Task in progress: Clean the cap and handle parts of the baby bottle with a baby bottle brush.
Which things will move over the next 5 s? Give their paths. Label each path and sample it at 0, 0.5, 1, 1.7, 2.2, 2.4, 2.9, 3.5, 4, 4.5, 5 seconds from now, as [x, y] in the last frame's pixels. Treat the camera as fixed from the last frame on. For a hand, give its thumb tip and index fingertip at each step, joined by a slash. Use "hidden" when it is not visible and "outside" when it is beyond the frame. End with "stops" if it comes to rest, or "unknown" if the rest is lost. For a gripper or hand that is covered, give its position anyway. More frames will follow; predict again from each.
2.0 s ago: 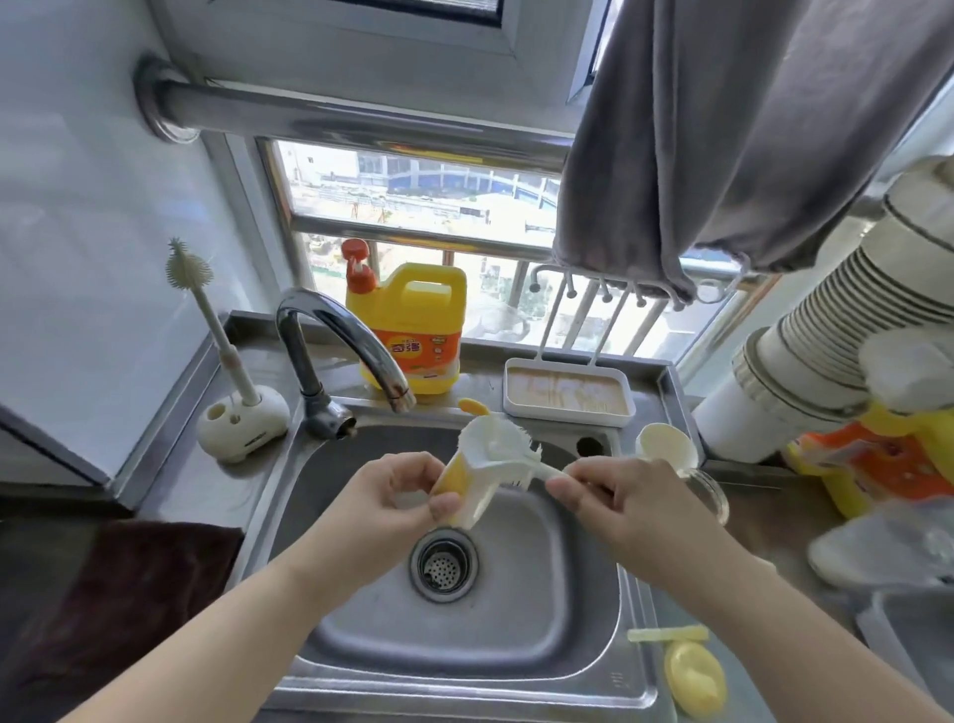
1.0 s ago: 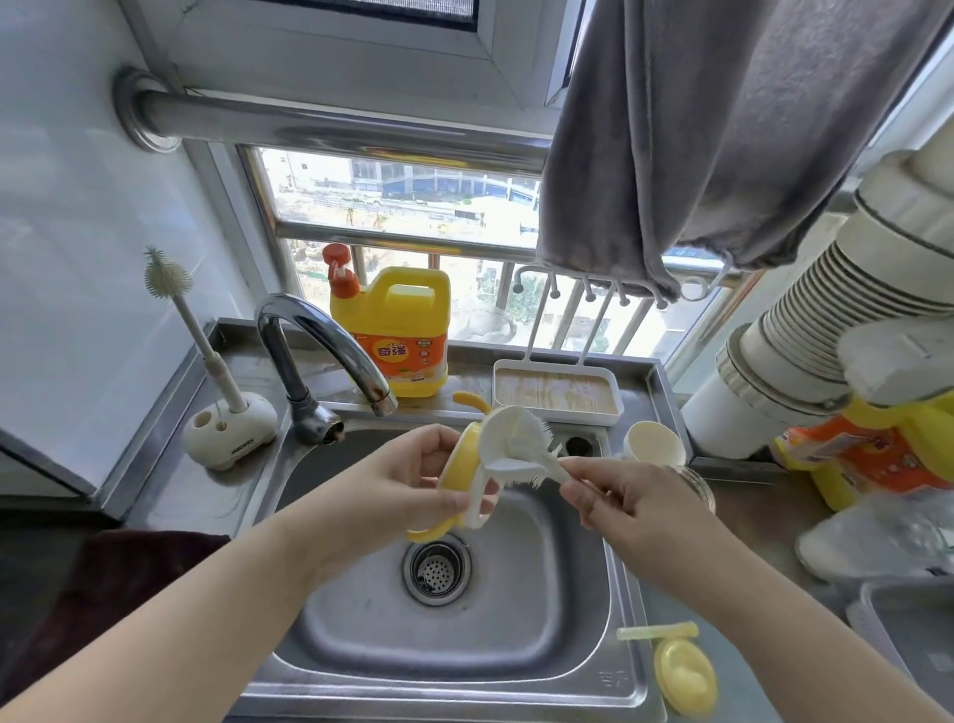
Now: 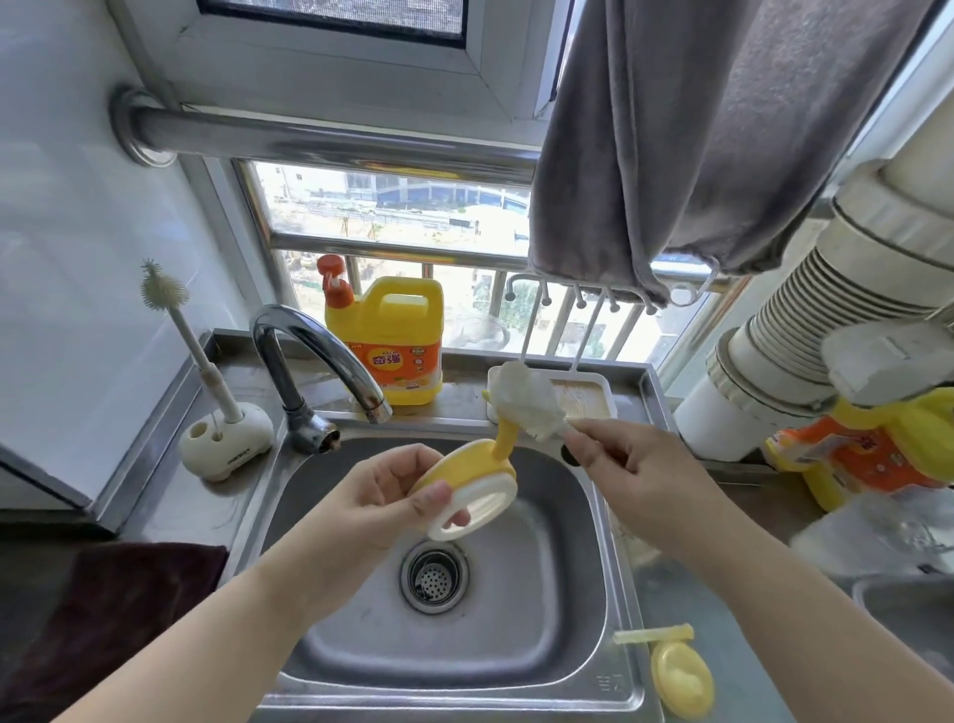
white long-handled bottle brush: [534, 408] [531, 440] [542, 441] [531, 472] [529, 451] [530, 459] [538, 451] [528, 445] [548, 432] [545, 444] [510, 482]
yellow and white bottle collar with two handles: [468, 489] [462, 471] [472, 463] [460, 485] [469, 460] [463, 462] [466, 467] [469, 466] [492, 466] [483, 471] [454, 507]
left hand: [463, 498]/[468, 491] [466, 490]/[449, 497] [469, 488]/[479, 465] [478, 463]/[465, 483] [484, 496]/[488, 427] [468, 427]/[478, 428] [473, 475]/[467, 417] [480, 490]/[466, 460] [476, 516]/[459, 486] [479, 507]/[456, 501] [479, 513]/[474, 492]
right hand: [562, 438]/[547, 458] [555, 467]/[527, 464] [567, 465]/[543, 468] [562, 494]/[540, 496] [560, 476]/[542, 476] [561, 482]/[536, 478] [567, 480]/[542, 477] [557, 471]/[530, 460] [574, 463]/[553, 452] [576, 478]/[548, 476] [543, 511]/[508, 510]

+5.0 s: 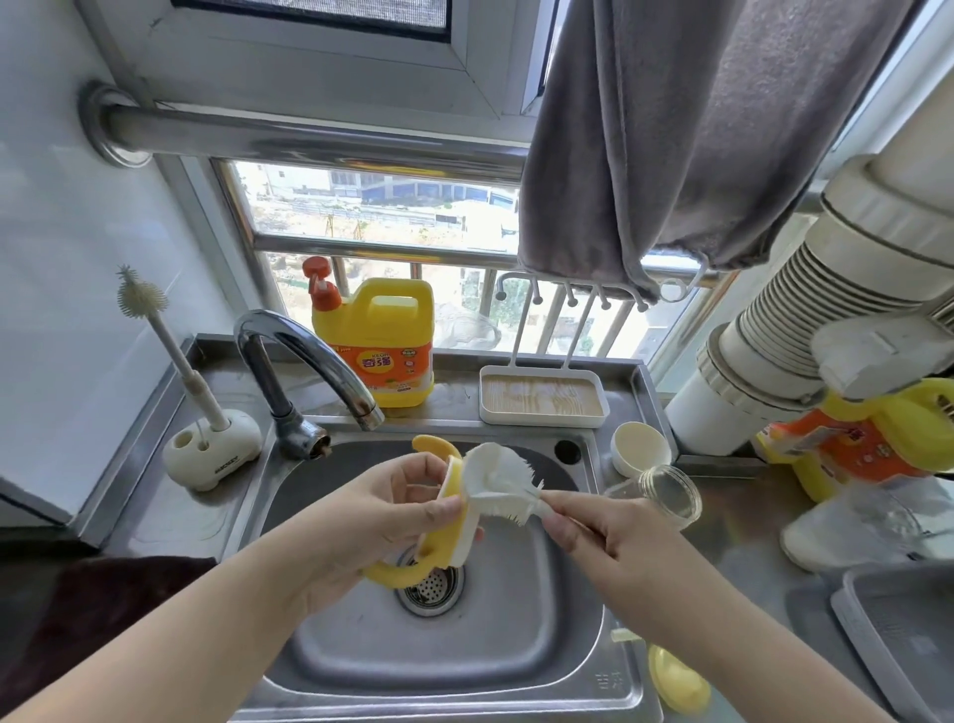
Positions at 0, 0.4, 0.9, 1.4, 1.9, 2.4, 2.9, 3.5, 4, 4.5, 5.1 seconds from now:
white long-handled bottle brush: [508, 489] [513, 491] [523, 441] [527, 459] [533, 483] [522, 464] [515, 508] [515, 506] [498, 453] [528, 431] [477, 448]
yellow and white bottle collar with two handles: [450, 514] [467, 529] [479, 536] [474, 496] [467, 491] [465, 472] [460, 473] [451, 474] [467, 490] [477, 502] [451, 497]
left hand: [476, 520]/[470, 497] [458, 537]/[463, 517] [478, 513]/[479, 519] [468, 468]/[472, 460] [450, 458]/[462, 460] [464, 454]/[482, 450] [454, 457]/[479, 455] [438, 451]/[464, 445] [450, 461]/[481, 458] [448, 528]/[479, 491] [440, 461]/[451, 443]
right hand: [542, 517]/[506, 518] [545, 515]/[516, 519] [550, 467]/[527, 468] [562, 494]/[535, 492] [587, 521]/[542, 478] [551, 505]/[524, 475] [550, 529]/[519, 498] [550, 518]/[534, 510] [540, 477]/[514, 465] [532, 483]/[518, 466] [469, 521]/[484, 529]

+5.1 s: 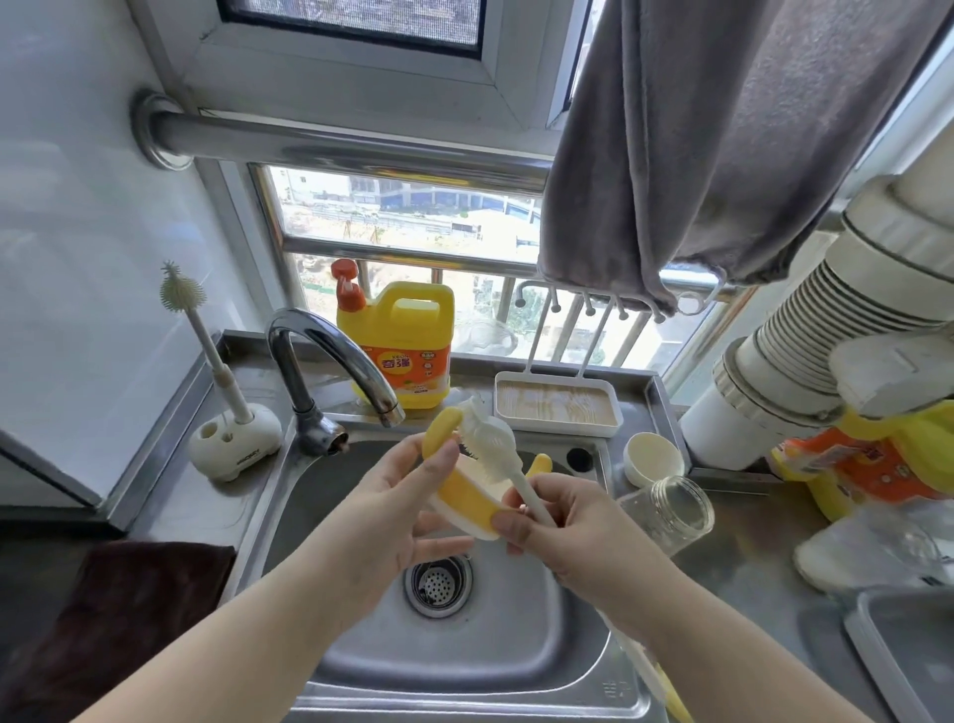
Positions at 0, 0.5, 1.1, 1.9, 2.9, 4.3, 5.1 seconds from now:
white long-handled bottle brush: [496, 447] [537, 452] [550, 446] [488, 531] [516, 456] [547, 399] [547, 499]
yellow and white bottle collar with two handles: [470, 493] [471, 516] [477, 530] [466, 481] [464, 465] [490, 513] [483, 491]
left hand: [462, 457]/[471, 442] [446, 473]/[456, 474] [444, 472]/[453, 491] [499, 500]/[483, 464] [509, 471]/[489, 432] [487, 475]/[504, 514] [500, 486]/[480, 492]
right hand: [486, 518]/[501, 526] [539, 494]/[538, 500] [548, 508]/[549, 532] [520, 522]/[541, 550] [550, 499]/[553, 491] [567, 452]/[581, 488] [584, 508]/[571, 522]

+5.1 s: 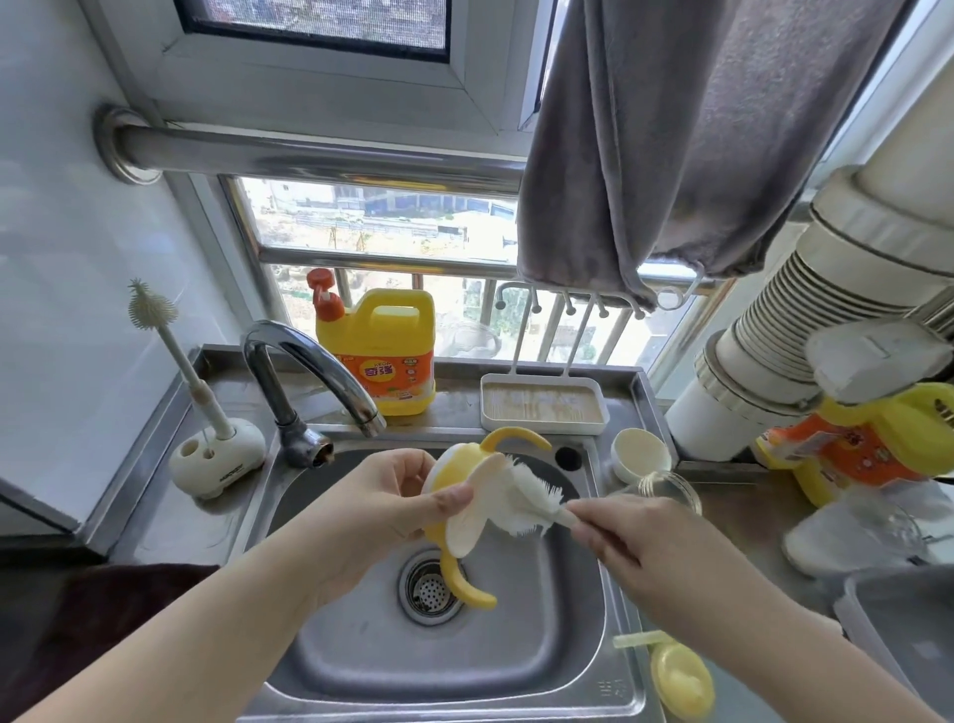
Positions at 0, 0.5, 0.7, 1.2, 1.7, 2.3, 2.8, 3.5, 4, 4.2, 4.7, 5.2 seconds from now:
white long-handled bottle brush: [529, 502] [498, 500] [521, 446] [515, 469] [487, 531] [488, 536] [489, 531] [586, 382] [480, 409] [553, 402] [510, 450] [496, 520]
yellow and white bottle collar with two handles: [464, 498] [464, 480] [475, 468] [470, 485] [469, 479] [469, 481] [468, 475] [465, 489] [470, 474] [457, 466] [464, 462] [470, 478]
left hand: [479, 493]/[463, 499] [472, 479]/[465, 490] [483, 468]/[487, 469] [475, 502]/[475, 503] [480, 499]/[471, 494] [477, 506]/[466, 505] [485, 501]/[472, 495] [479, 530]/[477, 509] [500, 499]/[469, 494] [482, 491]/[457, 488] [482, 500]/[475, 488] [464, 510]/[467, 493]
right hand: [565, 510]/[555, 525] [533, 495]/[536, 521] [556, 479]/[554, 482] [548, 476]/[560, 494] [512, 525]/[511, 570] [516, 530]/[509, 568] [513, 530]/[508, 580] [572, 437]/[582, 459] [478, 477]/[502, 518] [571, 433]/[562, 461] [529, 459]/[545, 469] [519, 520]/[517, 560]

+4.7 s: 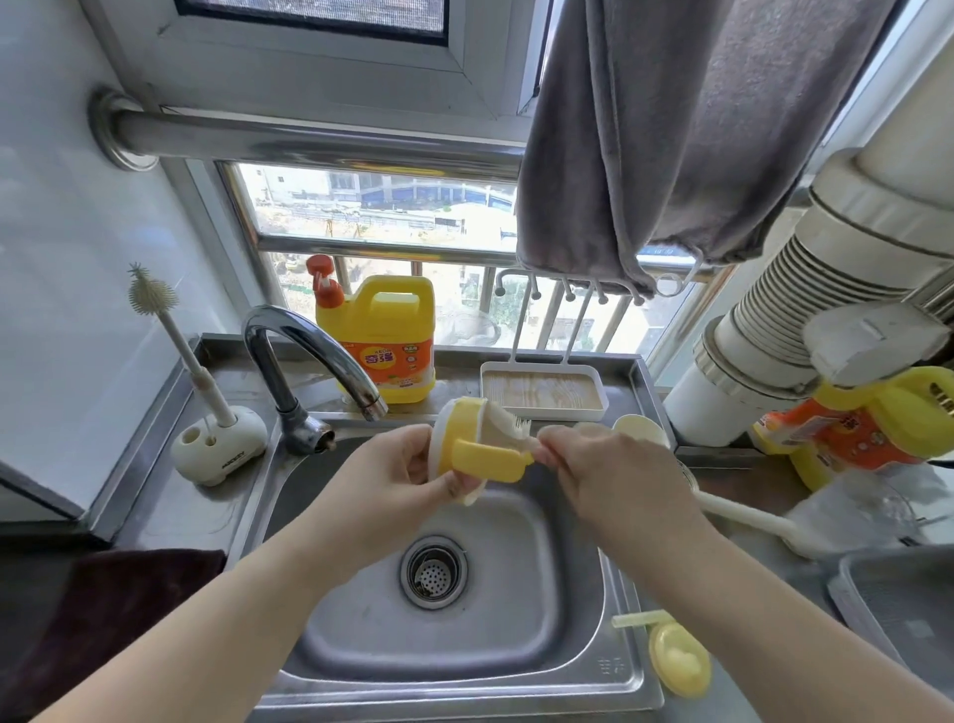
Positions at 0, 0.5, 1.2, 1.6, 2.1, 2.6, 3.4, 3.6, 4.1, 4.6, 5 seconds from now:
white long-handled bottle brush: [511, 432] [498, 501] [481, 520] [633, 509] [829, 611] [773, 571] [762, 628] [762, 644] [699, 482] [489, 393] [438, 397]
yellow and white bottle collar with two handles: [465, 447] [470, 461] [473, 472] [502, 524] [645, 568] [661, 573] [646, 574] stops
pale yellow silicone spout cap: [680, 659] [680, 659] [680, 659] [680, 659] [680, 659] [680, 659] [685, 658] [682, 660] [654, 524] [436, 431] [394, 404]
left hand: [485, 478]/[477, 468] [467, 489]/[469, 474] [470, 441]/[455, 484] [514, 514]/[499, 531] [686, 577]/[665, 591] [693, 594]/[690, 579] [685, 679]/[685, 643] [680, 665]/[683, 645] [681, 552]/[677, 526] [422, 426]/[441, 420] [407, 421]/[412, 394]
right hand: [531, 440]/[546, 451] [521, 501]/[519, 539] [512, 506]/[522, 551] [667, 535]/[668, 566] [862, 660]/[840, 686] [804, 598]/[797, 628] [798, 658]/[792, 689] [798, 678]/[791, 712] [684, 529]/[686, 556] [503, 430]/[484, 443] [477, 410]/[467, 417]

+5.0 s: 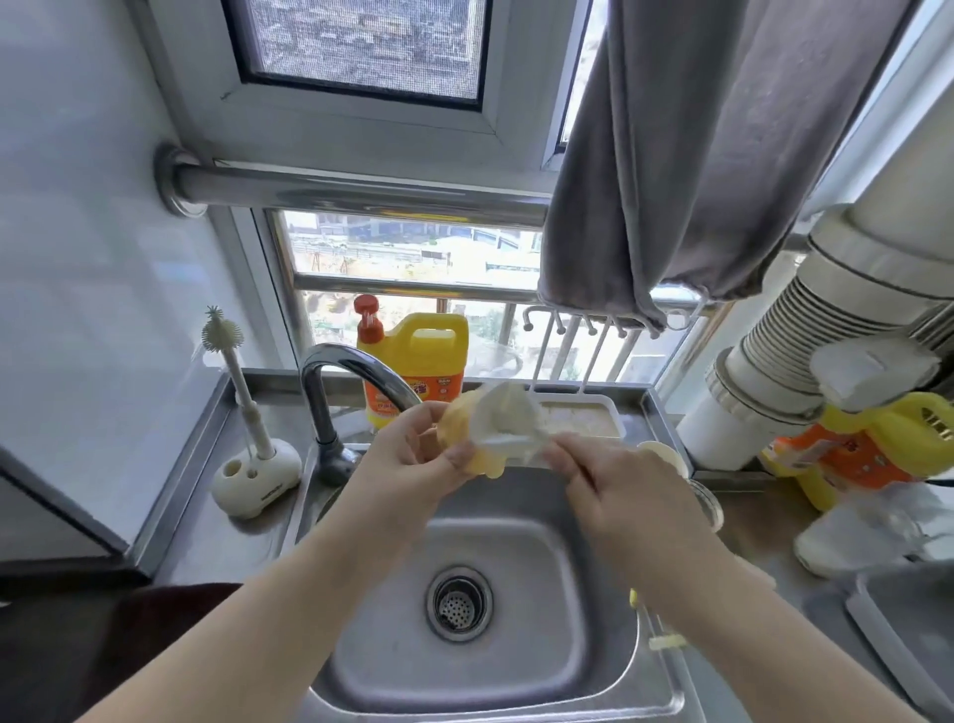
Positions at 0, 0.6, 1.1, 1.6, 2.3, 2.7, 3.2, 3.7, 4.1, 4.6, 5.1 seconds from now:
white long-handled bottle brush: [511, 426] [534, 425] [541, 409] [576, 407] [553, 394] [590, 413] [585, 388] [584, 386] [584, 414] [573, 399] [555, 419]
pale yellow silicone spout cap: [468, 434] [470, 410] [503, 447] [504, 423] [527, 439] [512, 410] [534, 430] [533, 419] [506, 405] [529, 428] [522, 415]
left hand: [487, 449]/[484, 424] [485, 428]/[484, 395] [534, 465]/[527, 419] [517, 440]/[513, 398] [540, 462]/[551, 418] [534, 450]/[524, 417] [544, 428]/[536, 443] [538, 421]/[525, 439] [508, 387]/[519, 393] [549, 422]/[536, 444] [538, 423]/[519, 438]
right hand: [555, 438]/[534, 445] [575, 446]/[546, 431] [582, 428]/[550, 418] [605, 439]/[573, 429] [597, 417]/[563, 407] [621, 432]/[591, 426] [616, 415]/[586, 406] [614, 409]/[586, 420] [614, 435]/[597, 457] [608, 423]/[581, 413] [598, 433]/[569, 429]

